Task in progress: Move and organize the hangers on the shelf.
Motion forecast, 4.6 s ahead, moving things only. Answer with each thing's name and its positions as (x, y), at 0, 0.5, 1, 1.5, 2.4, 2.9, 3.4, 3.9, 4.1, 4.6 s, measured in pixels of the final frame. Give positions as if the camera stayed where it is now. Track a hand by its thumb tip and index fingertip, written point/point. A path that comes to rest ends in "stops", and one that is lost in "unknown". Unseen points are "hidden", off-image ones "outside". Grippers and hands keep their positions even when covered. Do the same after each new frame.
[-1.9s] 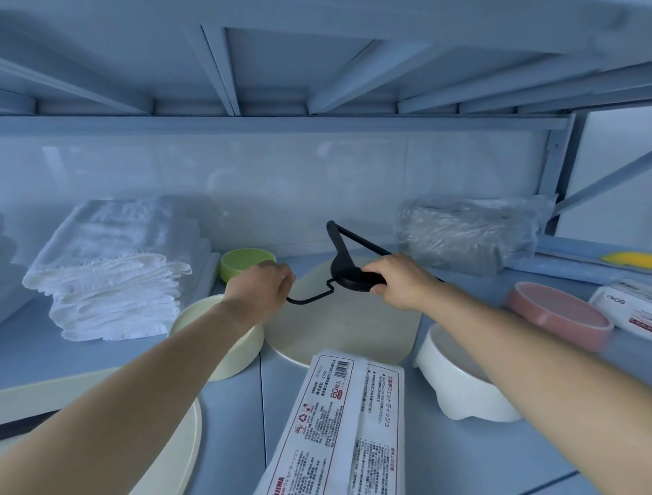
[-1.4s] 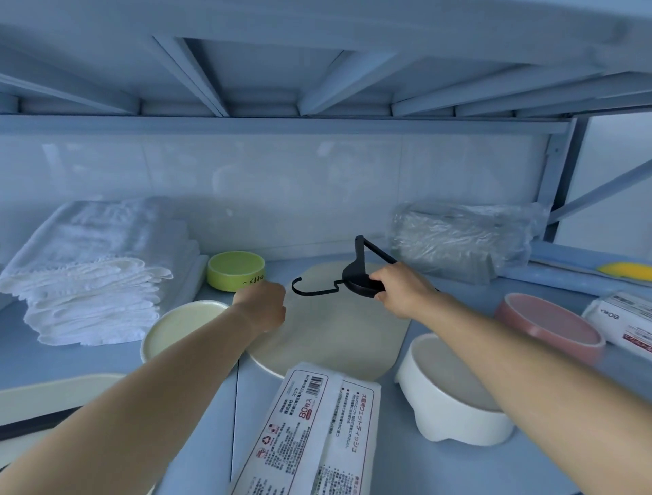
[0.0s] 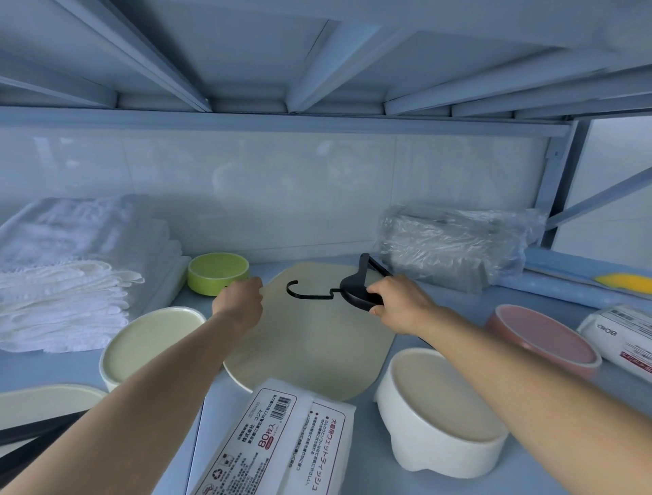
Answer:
black clothes hanger: (357, 289) (360, 289) (361, 284) (357, 283) (370, 268) (380, 253) (390, 242) (382, 250) (381, 256) (373, 261)
beige oval mat: (309, 329) (308, 321) (312, 314) (298, 325) (293, 319) (288, 271) (326, 297) (325, 316) stops
left hand: (251, 294)/(256, 290) (257, 277)/(263, 274) (238, 285)/(235, 282) (339, 334)/(317, 312) (331, 299)/(314, 311) (275, 229)/(261, 250) (368, 287)/(366, 301) (283, 301)/(276, 289) (279, 297)/(264, 282) (269, 281)/(281, 274)
right hand: (373, 305)/(377, 302) (376, 306)/(383, 307) (378, 301)/(380, 303) (375, 299)/(377, 298) (384, 286)/(387, 286) (394, 273)/(389, 272) (401, 265)/(397, 261) (397, 272)/(388, 265) (397, 277)/(389, 274) (390, 283)/(382, 279)

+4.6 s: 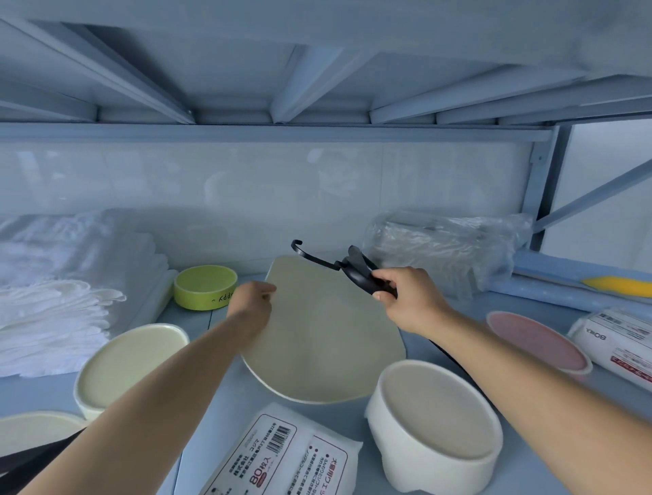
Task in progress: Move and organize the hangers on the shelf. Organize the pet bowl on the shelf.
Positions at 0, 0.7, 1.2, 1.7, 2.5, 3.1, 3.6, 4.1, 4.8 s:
black clothes hanger: (361, 272) (334, 278) (326, 300) (331, 324) (264, 317) stops
cream cat-ear pet bowl: (130, 367) (130, 367) (130, 367) (130, 367) (139, 381) (148, 368) (154, 327) (178, 333) (182, 353)
left hand: (257, 294)/(269, 286) (270, 316)/(260, 297) (271, 335)/(258, 314) (270, 356)/(274, 328) (159, 374)/(165, 344) (171, 420)/(179, 331) (179, 329)/(170, 334) (179, 304)/(186, 321) (172, 372)/(168, 354)
right hand: (378, 293)/(370, 289) (355, 294)/(350, 287) (343, 316)/(341, 311) (337, 341)/(327, 302) (193, 376)/(181, 327) (192, 389)/(186, 333) (219, 336)/(220, 296) (187, 365)/(200, 362) (204, 373)/(203, 367)

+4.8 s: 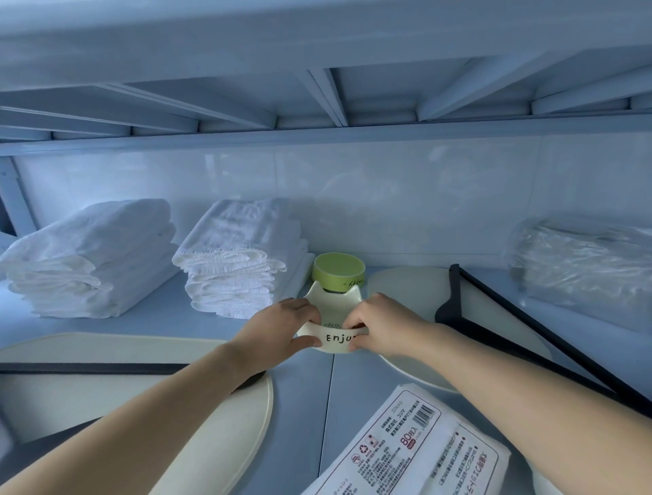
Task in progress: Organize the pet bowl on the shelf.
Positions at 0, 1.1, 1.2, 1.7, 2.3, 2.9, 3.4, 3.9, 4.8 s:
left hand: (322, 335)/(319, 320) (328, 321)/(331, 322) (324, 315)/(327, 313) (325, 320)/(332, 325) (324, 321)/(330, 332) (335, 282)/(340, 267) (340, 261)/(331, 263) (350, 281)/(347, 244) (331, 279)/(338, 283)
right hand: (346, 343)/(344, 338) (361, 283)/(355, 274) (357, 283)/(351, 274) (366, 285)/(346, 273) (356, 297)/(355, 279) (354, 286)/(354, 277) (356, 279)/(362, 280) (381, 272)/(381, 256) (364, 288)/(360, 284)

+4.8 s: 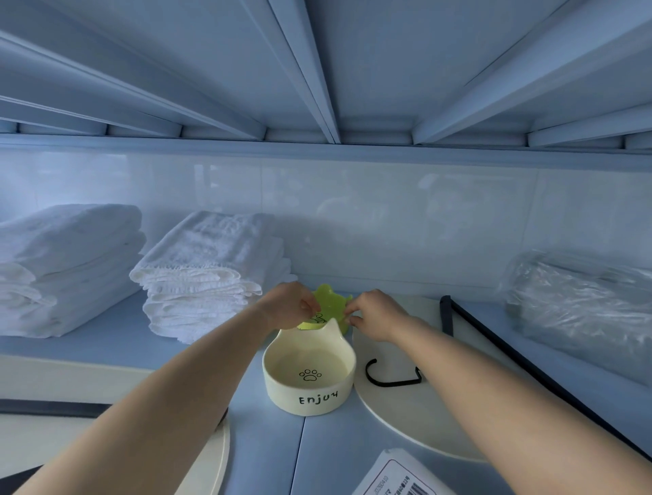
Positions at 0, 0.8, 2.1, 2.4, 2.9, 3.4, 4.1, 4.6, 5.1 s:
white pack of wet wipes: (402, 480) (402, 480) (402, 480) outside outside outside outside outside outside
left hand: (311, 307)/(319, 311) (308, 316)/(310, 308) (361, 481)/(381, 477) outside outside outside outside outside outside
right hand: (347, 318)/(343, 313) (344, 317)/(339, 309) (410, 494)/(382, 470) outside outside outside/(432, 488) outside outside outside

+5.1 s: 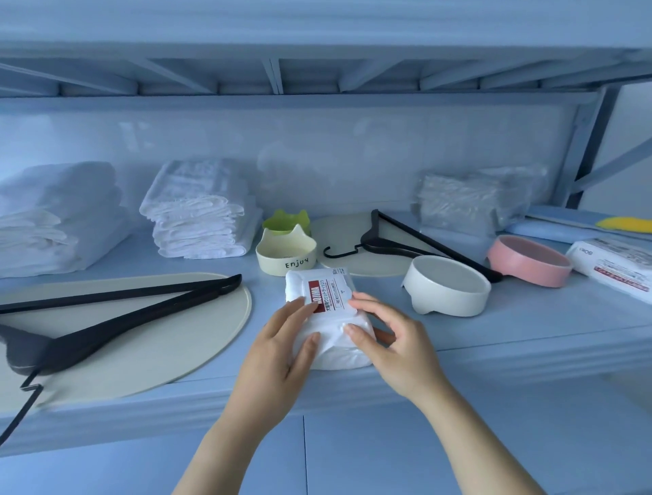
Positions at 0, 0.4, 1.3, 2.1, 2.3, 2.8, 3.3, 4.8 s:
white pack of wet wipes: (328, 316) (307, 317) stops
white cat-ear pet bowl: (446, 286) (446, 286) (456, 285) (480, 271) (479, 279) (465, 279) (467, 295) (464, 290)
left hand: (319, 337)/(322, 303) (383, 314)/(392, 294) (438, 311)/(438, 268) (455, 251)/(446, 233) (467, 236)/(457, 235) (430, 254)/(450, 233) (443, 266)/(457, 255) (486, 286)/(488, 291)
right hand: (348, 327)/(347, 303) (424, 318)/(424, 291) (474, 315)/(461, 286) (509, 273)/(503, 240) (513, 266)/(502, 242) (503, 273)/(495, 249) (502, 315)/(494, 306) (542, 279)/(532, 252)

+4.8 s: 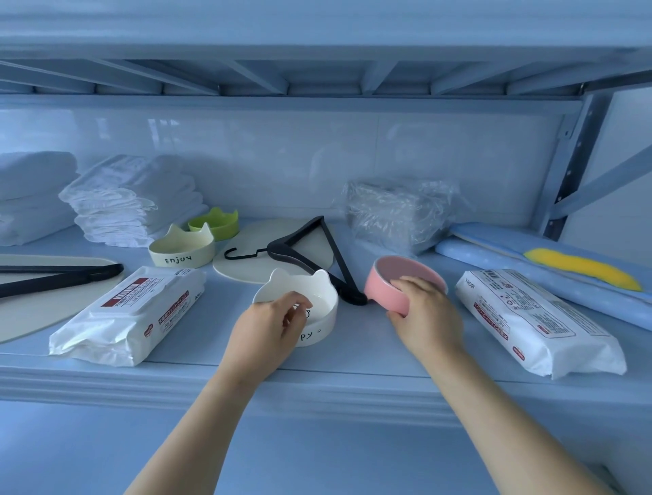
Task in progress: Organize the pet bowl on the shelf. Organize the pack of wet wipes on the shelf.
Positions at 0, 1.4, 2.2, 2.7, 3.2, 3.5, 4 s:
pink cat-ear pet bowl: (403, 285) (408, 316) (414, 304) stops
white pack of wet wipes: (535, 322) (535, 322) (535, 322) (506, 311) (512, 318) (505, 317) (505, 301)
left hand: (300, 306)/(307, 312) (412, 267)/(431, 249) (427, 321)/(416, 327) (446, 345)/(450, 333) (561, 377)/(542, 301) (587, 372)/(508, 299) (575, 311)/(541, 267)
right hand: (395, 308)/(394, 276) (424, 348)/(434, 322) (429, 334)/(435, 317) (510, 356)/(535, 318) (581, 384)/(574, 317) (596, 355)/(585, 316) (599, 359)/(582, 316)

